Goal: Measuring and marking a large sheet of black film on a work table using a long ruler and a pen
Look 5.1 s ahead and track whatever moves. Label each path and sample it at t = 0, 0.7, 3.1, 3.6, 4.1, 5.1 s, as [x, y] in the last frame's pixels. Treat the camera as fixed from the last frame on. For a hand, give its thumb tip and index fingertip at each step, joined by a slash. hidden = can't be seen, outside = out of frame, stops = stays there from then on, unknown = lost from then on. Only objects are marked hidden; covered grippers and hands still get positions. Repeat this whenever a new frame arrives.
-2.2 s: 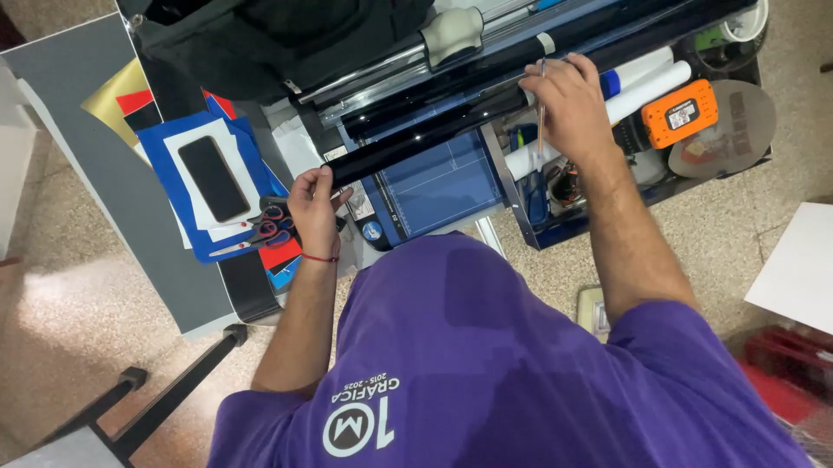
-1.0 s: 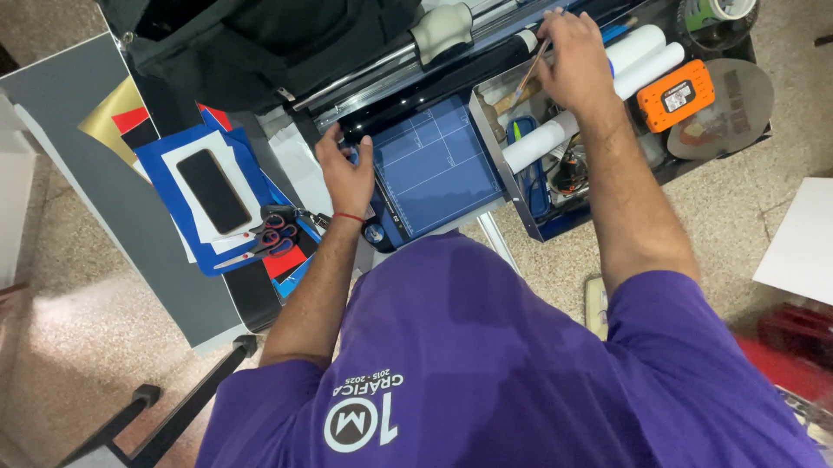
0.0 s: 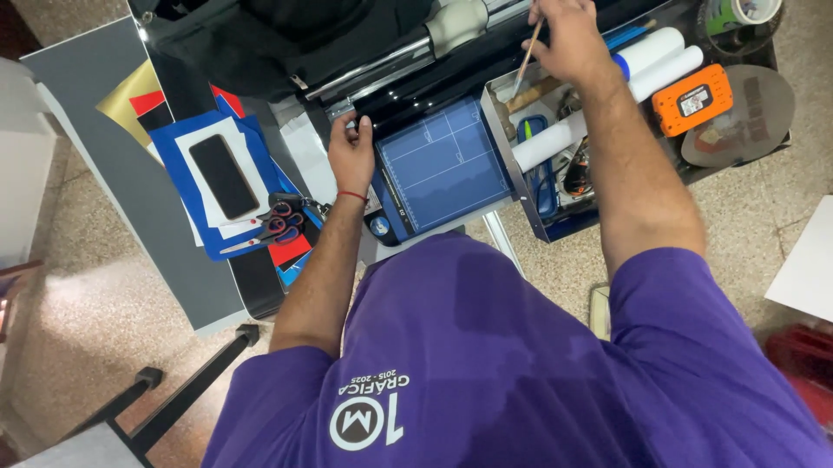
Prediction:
glossy black film roll: [501, 55] [509, 35] stops
thin orange pen: [528, 55] [594, 214] outside [422, 165] [507, 225] [763, 342]
black fabric bag: [286, 39] [286, 39] outside [255, 85] [196, 193] [639, 359]
left hand: [364, 120]/[356, 112] [394, 213]/[363, 194] [287, 59]/outside unknown
right hand: [526, 44]/[530, 23] [585, 183]/[597, 187] outside [396, 131]/[402, 118] [471, 189]/[452, 180] [701, 450]/[734, 437]

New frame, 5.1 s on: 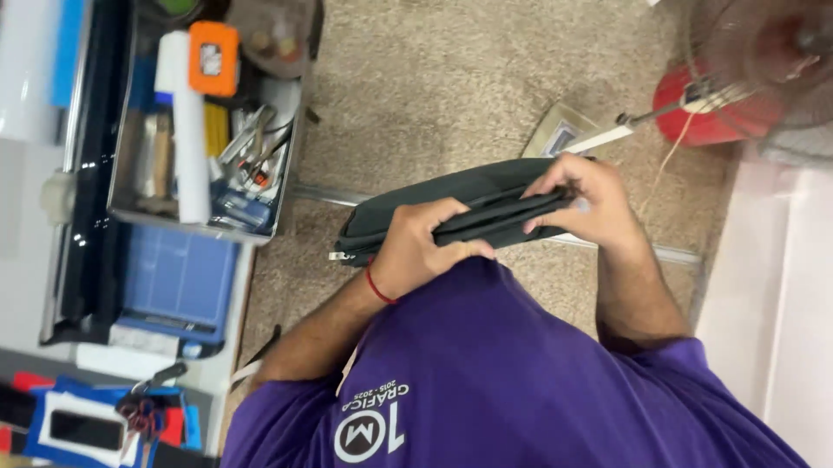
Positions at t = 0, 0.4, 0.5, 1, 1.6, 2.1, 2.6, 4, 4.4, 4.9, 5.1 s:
thin orange pen: [469, 111] [577, 51] [577, 10] outside outside outside outside outside outside outside outside
black fabric bag: [462, 208] [489, 57] [491, 2] outside outside outside outside hidden outside stops
left hand: [493, 247]/[474, 224] [514, 70]/[502, 63] [512, 22]/[501, 13] outside outside outside outside outside outside outside outside
right hand: [521, 232]/[535, 194] [537, 67]/[546, 39] [537, 19]/outside outside outside outside outside outside outside outside outside

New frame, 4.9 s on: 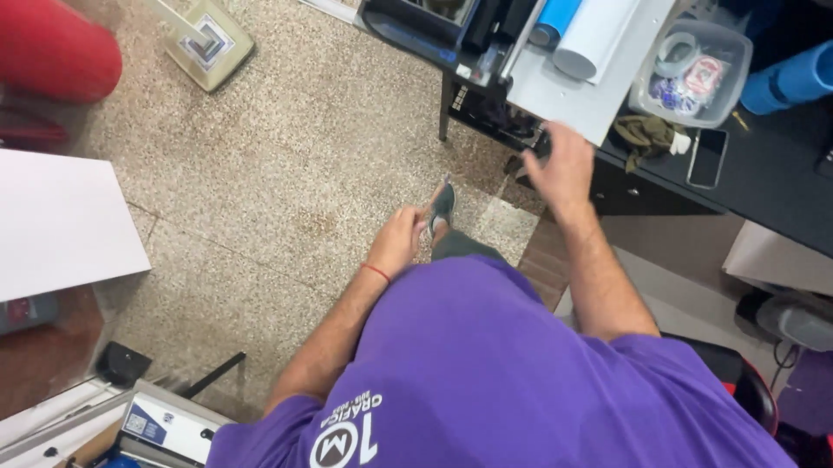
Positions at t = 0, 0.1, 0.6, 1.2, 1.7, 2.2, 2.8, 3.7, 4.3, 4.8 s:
glossy black film roll: [514, 26] [514, 26] [514, 26] [514, 26] [514, 26] [514, 26] [514, 26] [514, 26] [514, 26] [519, 7]
thin orange pen: [433, 199] [440, 163] [481, 60] [532, 62] [570, 64] [571, 33] [831, 97] [741, 126] [564, 43] outside
wide white vinyl roll: [601, 32] [601, 32] [623, 42] [614, 75] [775, 209] [781, 174] [788, 140] stops
short blue vinyl roll: [557, 18] [557, 18] [557, 18] [557, 18] [557, 18] outside [823, 128] [750, 173] [773, 180] [773, 180]
left hand: [425, 226]/[421, 219] [426, 178]/[431, 168] [474, 75]/[475, 70] [622, 53]/[613, 52] [546, 74]/[569, 51] [542, 20]/outside [799, 105]/[812, 99] [756, 136]/[745, 133] [579, 41]/[578, 43] outside
right hand: [525, 156]/[544, 123] [551, 94]/[585, 56] [627, 73]/[639, 67] [617, 126]/[660, 139] [832, 246]/outside unknown

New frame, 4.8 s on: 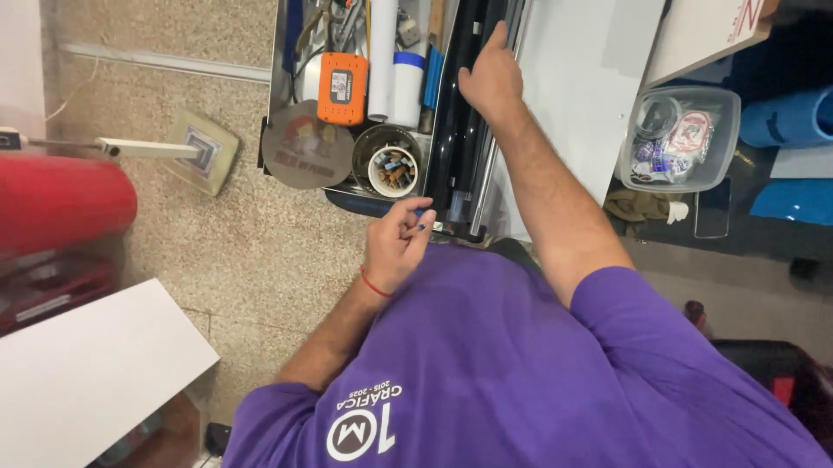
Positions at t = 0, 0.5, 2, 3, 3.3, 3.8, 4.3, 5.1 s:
glossy black film roll: [453, 91] [453, 91] [453, 91] [453, 91] [453, 91] [453, 91] [453, 91] [434, 82]
glossy black film roll: [479, 85] [499, 76] [597, 129] stops
thin orange pen: [416, 221] [414, 226] [211, 250] hidden hidden hidden hidden [291, 222]
left hand: [432, 218]/[430, 206] [428, 222]/[427, 209] [227, 230]/[229, 211] [304, 174]/[318, 176] [301, 173]/[316, 169] [303, 178]/[320, 175] [309, 187]/[323, 183] [284, 218]/[296, 210]
right hand: [463, 69]/[504, 23] [493, 47]/[525, 14] [604, 184]/[640, 176] [547, 218]/[541, 213] [545, 219]/[540, 214] [549, 222]/[544, 217] [522, 237]/[516, 242] [422, 106]/[446, 79]

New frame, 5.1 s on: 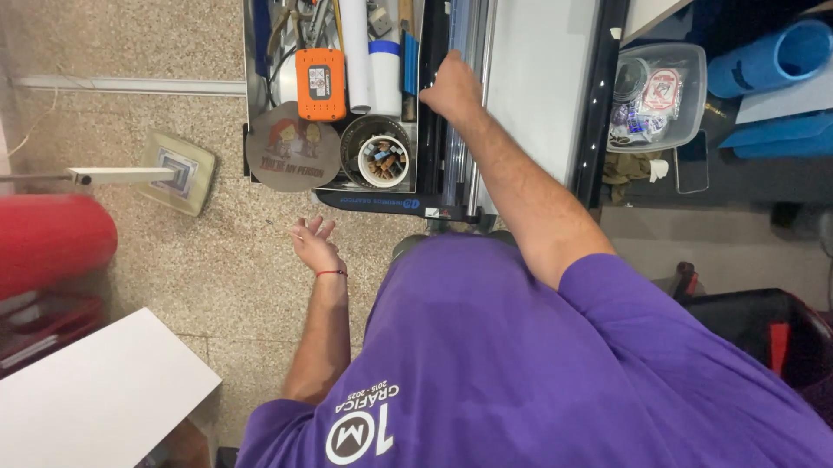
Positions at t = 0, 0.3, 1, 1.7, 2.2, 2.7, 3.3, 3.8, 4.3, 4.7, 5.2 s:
glossy black film roll: [435, 72] [442, 72] [566, 98] [570, 112] [570, 109] [539, 99] [575, 113] [560, 114] stops
glossy black film roll: [600, 85] [600, 85] [600, 85] [601, 114] [598, 110] [604, 110] [604, 114] [579, 117] stops
thin orange pen: [299, 231] [245, 236] [517, 136] [562, 109] [558, 102] [522, 93] [561, 106] [398, 86] [242, 68] [268, 65] [264, 66]
metal tray of tools: [333, 72] [333, 72] [333, 72] [333, 72] [333, 72] [333, 72] [333, 72] [333, 72] [334, 78] [354, 68] [346, 75]
left hand: [293, 228]/[302, 219] [260, 232]/[270, 215] [526, 145]/[529, 128] [572, 138]/[572, 99] [579, 129]/[564, 110] [546, 118]/[525, 101] [587, 127]/[560, 100] [410, 152]/[407, 139] [254, 76]/[263, 90] [288, 86]/[285, 88] [280, 83]/[275, 95]
right hand: [422, 98]/[443, 68] [434, 78]/[449, 64] [541, 143]/[580, 107] [580, 170]/[598, 151] [575, 178]/[602, 158] [586, 180]/[605, 160] [583, 183]/[613, 166] [507, 186]/[518, 163] [403, 119]/[418, 91] [427, 113]/[424, 88] [418, 115]/[424, 92]

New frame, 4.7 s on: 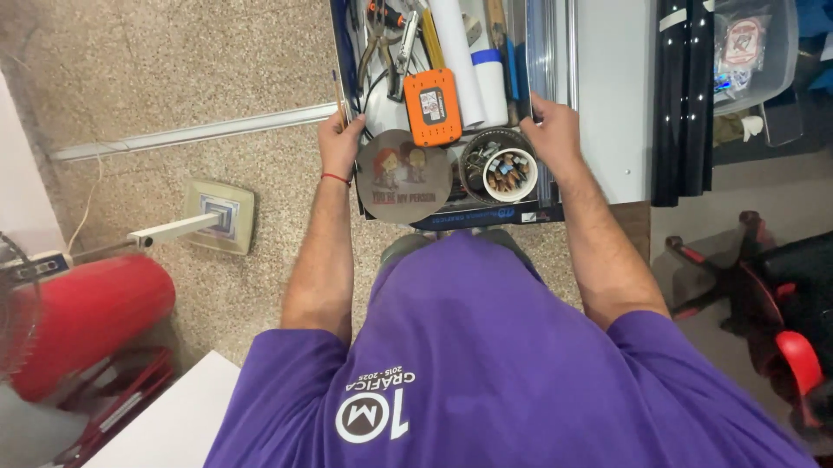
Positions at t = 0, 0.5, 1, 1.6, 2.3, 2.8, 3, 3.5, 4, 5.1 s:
thin orange pen: [340, 97] [341, 100] [286, 92] outside outside outside outside outside outside outside
metal tray of tools: [437, 85] [433, 94] [430, 111] [431, 97] [444, 136] [457, 130] [454, 133] [429, 78] stops
blue rotary paper trimmer: [534, 85] [534, 85] [534, 85] [534, 85] [456, 42] [460, 39] [458, 45] [449, 9] stops
left hand: [362, 115]/[359, 117] [358, 114]/[354, 126] [296, 99]/[308, 94] outside outside outside outside outside outside outside
right hand: [528, 117]/[521, 92] [522, 121]/[525, 96] [570, 169]/[575, 165] [436, 233]/[450, 238] [437, 260]/[440, 258] [440, 264]/[446, 254] [438, 259]/[442, 255] [434, 252]/[442, 260] outside outside

